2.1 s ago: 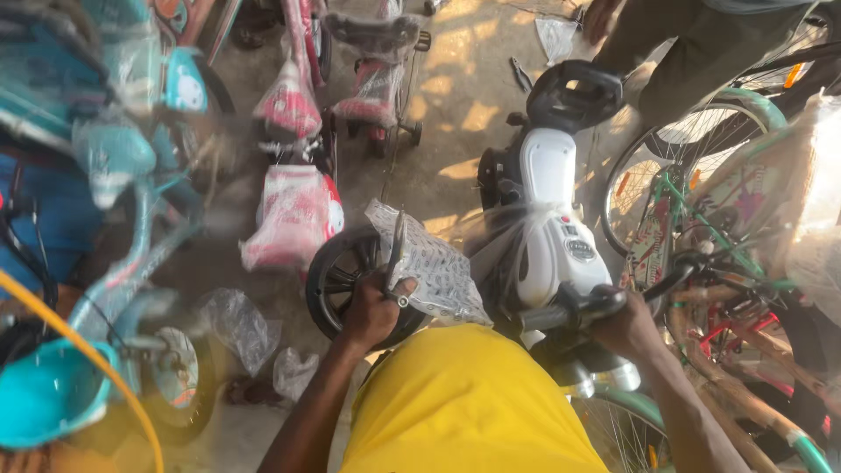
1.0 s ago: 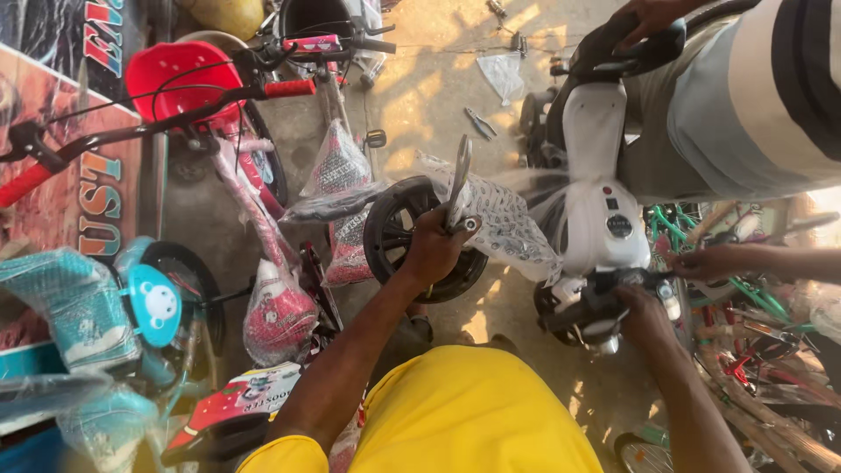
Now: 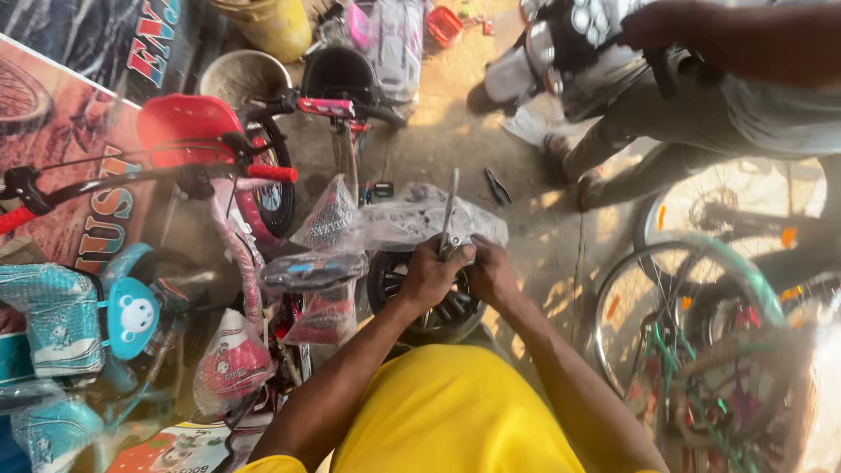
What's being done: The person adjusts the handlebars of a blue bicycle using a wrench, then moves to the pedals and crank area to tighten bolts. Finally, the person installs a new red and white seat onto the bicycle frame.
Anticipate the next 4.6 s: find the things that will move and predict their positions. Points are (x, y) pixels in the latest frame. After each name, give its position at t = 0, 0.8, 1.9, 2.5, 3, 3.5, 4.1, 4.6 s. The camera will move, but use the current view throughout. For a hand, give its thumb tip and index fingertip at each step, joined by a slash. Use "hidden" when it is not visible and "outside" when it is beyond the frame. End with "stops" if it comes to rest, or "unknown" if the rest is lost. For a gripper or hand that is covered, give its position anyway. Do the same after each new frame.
black toy wheel with plastic wrap: (427, 282) (483, 171) (516, 65) (509, 105) (511, 90) (511, 90) hidden hidden
large open-ended steel wrench: (449, 213) (560, 114) (434, 59) (445, 122) (428, 80) (393, 43) outside outside
left hand: (471, 248)/(463, 258) (561, 151)/(551, 153) (453, 57)/(454, 61) (457, 119)/(457, 127) (442, 76)/(443, 85) (410, 34)/(410, 45) outside outside
right hand: (468, 259)/(457, 247) (506, 160)/(515, 154) (541, 45)/(541, 53) (529, 101)/(535, 107) (509, 100)/(516, 108) (474, 54)/(475, 60) outside outside

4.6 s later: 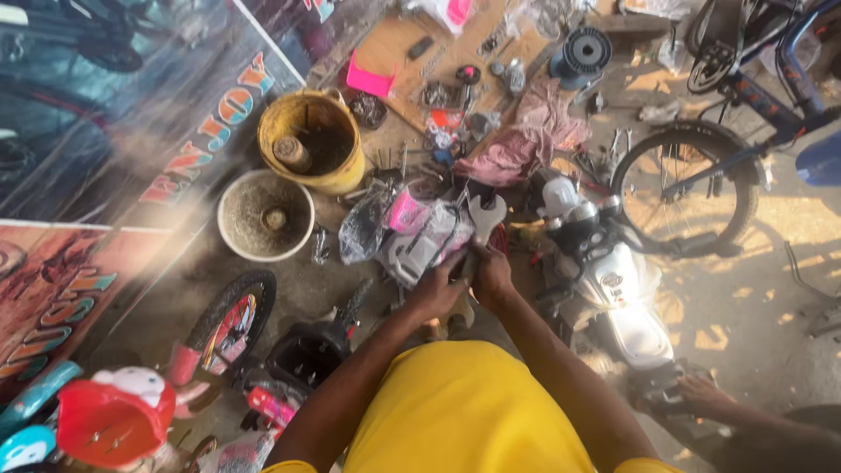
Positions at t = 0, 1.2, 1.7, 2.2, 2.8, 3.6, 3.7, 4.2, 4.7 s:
large open-ended steel wrench: (474, 252) (566, 127) (597, 44) outside outside outside outside outside outside
left hand: (477, 274)/(472, 243) (440, 2)/(440, 1) outside outside outside outside outside outside outside
right hand: (472, 234)/(460, 238) (572, 107)/(564, 110) (606, 26)/(600, 28) outside outside outside outside outside outside

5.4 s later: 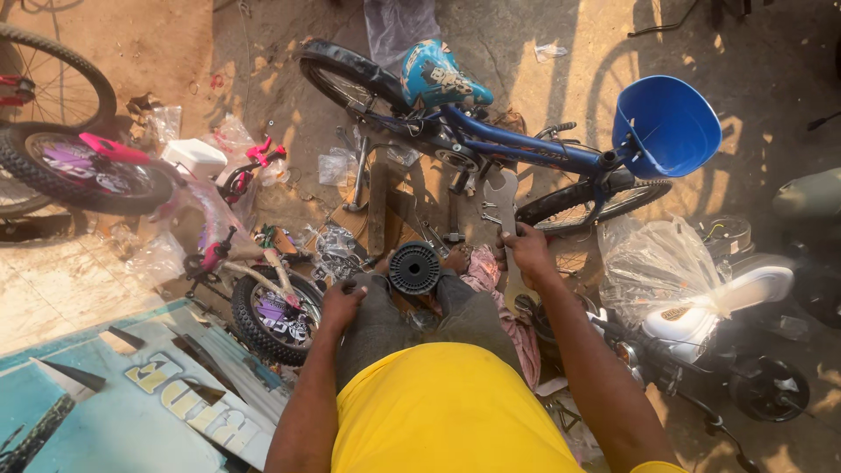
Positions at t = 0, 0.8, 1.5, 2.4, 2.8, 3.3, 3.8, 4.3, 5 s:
large open-ended steel wrench: (506, 230) (569, 265) (517, 232) (495, 222) hidden hidden hidden hidden hidden
black handlebar with bell and brake levers: (559, 134) (559, 134) (559, 134) (514, 150) (536, 121) (608, 15) (634, 115) (619, 150) (634, 152)
left hand: (371, 280)/(357, 273) (421, 230)/(414, 211) (433, 195)/(429, 187) (495, 156)/(495, 145) (517, 117)/(512, 116) (556, 35)/(545, 46) (585, 109)/(571, 117) (566, 144)/(558, 149) (587, 180)/(587, 193)
right hand: (496, 226)/(490, 226) (578, 247)/(573, 243) (502, 227)/(501, 226) (491, 217)/(496, 214) (486, 213)/(487, 209) (477, 267)/(476, 262) (537, 261)/(535, 254) (544, 229)/(589, 218) (559, 246)/(600, 226)

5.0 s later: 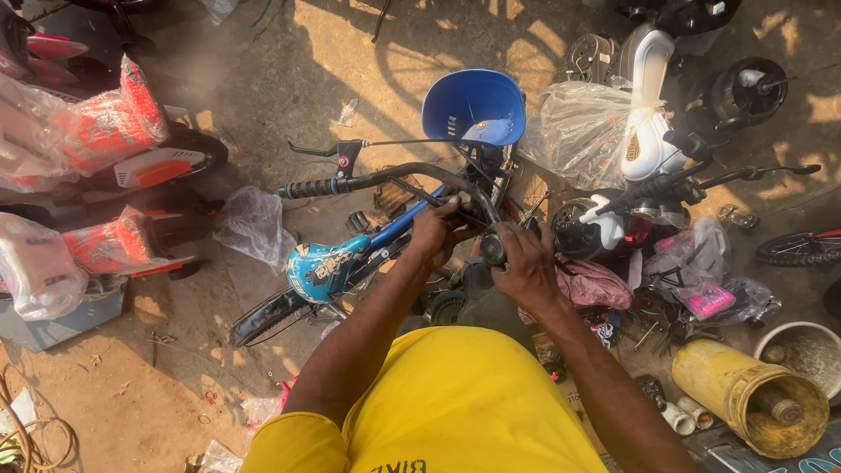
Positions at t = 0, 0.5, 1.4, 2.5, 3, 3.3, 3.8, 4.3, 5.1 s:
black handlebar with bell and brake levers: (447, 187) (447, 171) (450, 145) (443, 146) (452, 139) (454, 139) (459, 138) (462, 152) (455, 142)
left hand: (453, 195)/(463, 200) (399, 200)/(382, 164) (374, 137)/(373, 139) (355, 149)/(351, 110) (365, 131)/(366, 103) (362, 130)/(365, 104) (421, 171)/(411, 168) (450, 166)/(449, 168) (456, 169)/(451, 157)
right hand: (494, 260)/(497, 223) (518, 230)/(517, 193) (531, 194)/(524, 151) (528, 191)/(513, 152) (535, 183)/(526, 141) (533, 187)/(522, 143) (529, 188)/(524, 148) (516, 202)/(511, 161) (522, 191)/(514, 145)

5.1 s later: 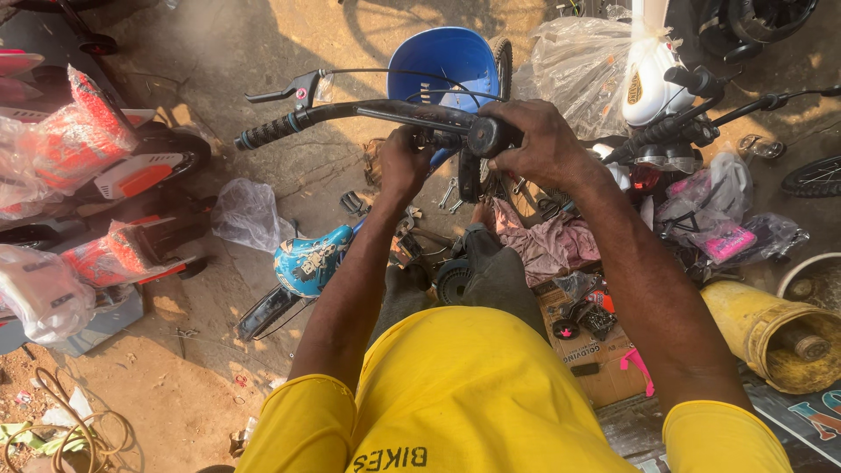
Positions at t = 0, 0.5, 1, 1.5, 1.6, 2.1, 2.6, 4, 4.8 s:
left hand: (428, 144)/(423, 130) (435, 140)/(426, 127) (439, 145)/(435, 131) (352, 141)/(340, 113) (348, 144)/(326, 109) (323, 156)/(306, 130) (330, 160)/(312, 140) (329, 146)/(307, 122) (322, 157)/(303, 125)
right hand: (495, 164)/(480, 114) (494, 175)/(492, 120) (521, 180)/(503, 133) (513, 184)/(487, 138) (524, 167)/(489, 125) (481, 179)/(470, 181) (430, 149)/(424, 129) (339, 111)/(349, 64) (430, 146)/(430, 132)

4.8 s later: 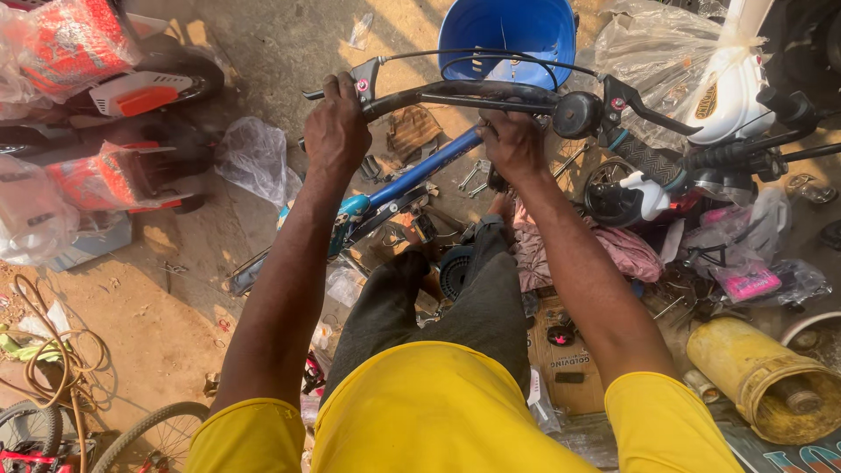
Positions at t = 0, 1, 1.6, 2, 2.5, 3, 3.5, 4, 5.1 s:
black handlebar with bell and brake levers: (486, 96) (483, 97) (458, 99) (440, 104) (461, 102) (472, 96) (465, 97) (462, 93) (501, 86)
left hand: (354, 118)/(338, 76) (357, 109)/(340, 75) (348, 112)/(336, 82) (341, 115)/(333, 83) (345, 112)/(338, 81) (349, 114)/(340, 79) (348, 115)/(336, 75) (350, 112)/(341, 72) (344, 224)/(320, 204)
right hand: (479, 128)/(482, 112) (472, 124)/(481, 113) (463, 130)/(480, 118) (453, 133)/(461, 109) (460, 107)/(466, 121) (462, 124)/(475, 102) (472, 105)/(478, 101) (472, 111)/(478, 90) (507, 258)/(510, 251)

